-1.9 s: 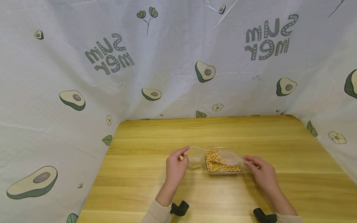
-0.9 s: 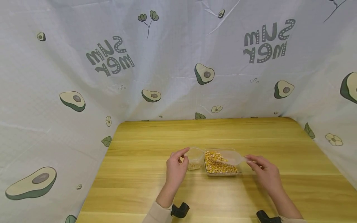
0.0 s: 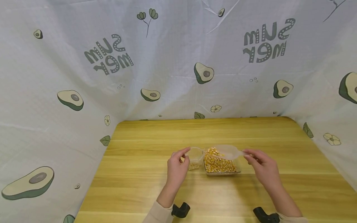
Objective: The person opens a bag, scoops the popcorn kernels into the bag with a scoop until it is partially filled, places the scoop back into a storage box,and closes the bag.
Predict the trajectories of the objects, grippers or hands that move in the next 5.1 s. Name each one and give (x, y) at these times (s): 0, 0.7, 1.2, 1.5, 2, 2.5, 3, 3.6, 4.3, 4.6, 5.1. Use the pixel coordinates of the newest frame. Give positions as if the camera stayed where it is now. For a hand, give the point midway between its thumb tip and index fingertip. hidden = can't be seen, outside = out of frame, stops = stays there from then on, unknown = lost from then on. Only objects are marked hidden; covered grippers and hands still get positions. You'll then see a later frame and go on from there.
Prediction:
translucent plastic scoop: (226, 152) (216, 151) (211, 150) (209, 151) (208, 150) (208, 151) (212, 154) (227, 154) (234, 160) (237, 160) (237, 161)
right hand: (252, 154) (241, 152) (236, 150) (234, 150) (232, 149) (232, 151) (237, 158) (253, 157) (258, 161) stops

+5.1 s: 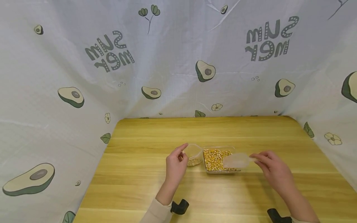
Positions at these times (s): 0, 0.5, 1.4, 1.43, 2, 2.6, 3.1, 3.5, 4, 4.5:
translucent plastic scoop: (238, 160) (230, 161) (226, 159) (226, 159) (226, 159) (227, 159) (228, 158) (228, 155) (229, 152) (224, 150)
right hand: (261, 161) (250, 164) (247, 161) (247, 161) (248, 161) (250, 162) (252, 161) (253, 158) (254, 154) (249, 151)

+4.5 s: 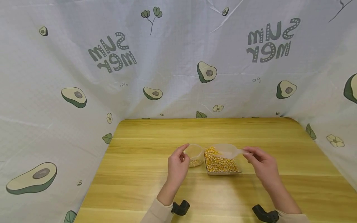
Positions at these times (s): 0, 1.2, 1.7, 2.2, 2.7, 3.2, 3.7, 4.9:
translucent plastic scoop: (225, 151) (211, 149) (210, 148) (209, 149) (209, 148) (210, 148) (211, 152) (234, 156)
right hand: (250, 152) (236, 148) (234, 147) (234, 148) (234, 148) (234, 147) (236, 153) (260, 159)

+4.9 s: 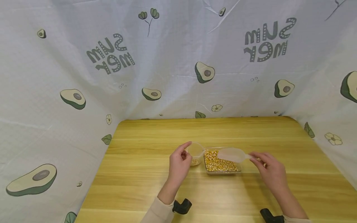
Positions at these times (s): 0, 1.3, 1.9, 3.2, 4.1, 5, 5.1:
translucent plastic scoop: (233, 155) (230, 155) (226, 156) (226, 157) (228, 156) (223, 151) (221, 150)
right hand: (258, 158) (252, 159) (246, 159) (249, 159) (252, 158) (248, 152) (247, 152)

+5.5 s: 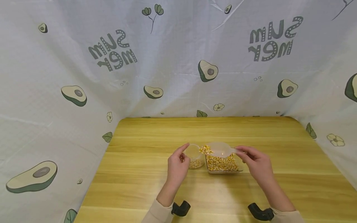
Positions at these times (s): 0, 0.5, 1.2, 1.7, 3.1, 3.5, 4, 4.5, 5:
translucent plastic scoop: (218, 149) (215, 149) (212, 150) (212, 149) (213, 152) (213, 152) (216, 153) (223, 154) (231, 158)
right hand: (244, 152) (240, 151) (236, 149) (236, 147) (238, 154) (239, 155) (241, 155) (249, 156) (257, 160)

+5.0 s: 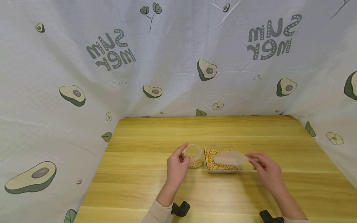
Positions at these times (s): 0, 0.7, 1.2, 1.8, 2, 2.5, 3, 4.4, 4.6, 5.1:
translucent plastic scoop: (230, 157) (237, 160) (235, 159) (231, 160) (229, 160) (227, 161) (227, 161) (228, 159) (229, 159) (231, 157)
right hand: (256, 159) (262, 160) (258, 161) (252, 162) (250, 162) (247, 162) (247, 161) (251, 160) (253, 160) (255, 158)

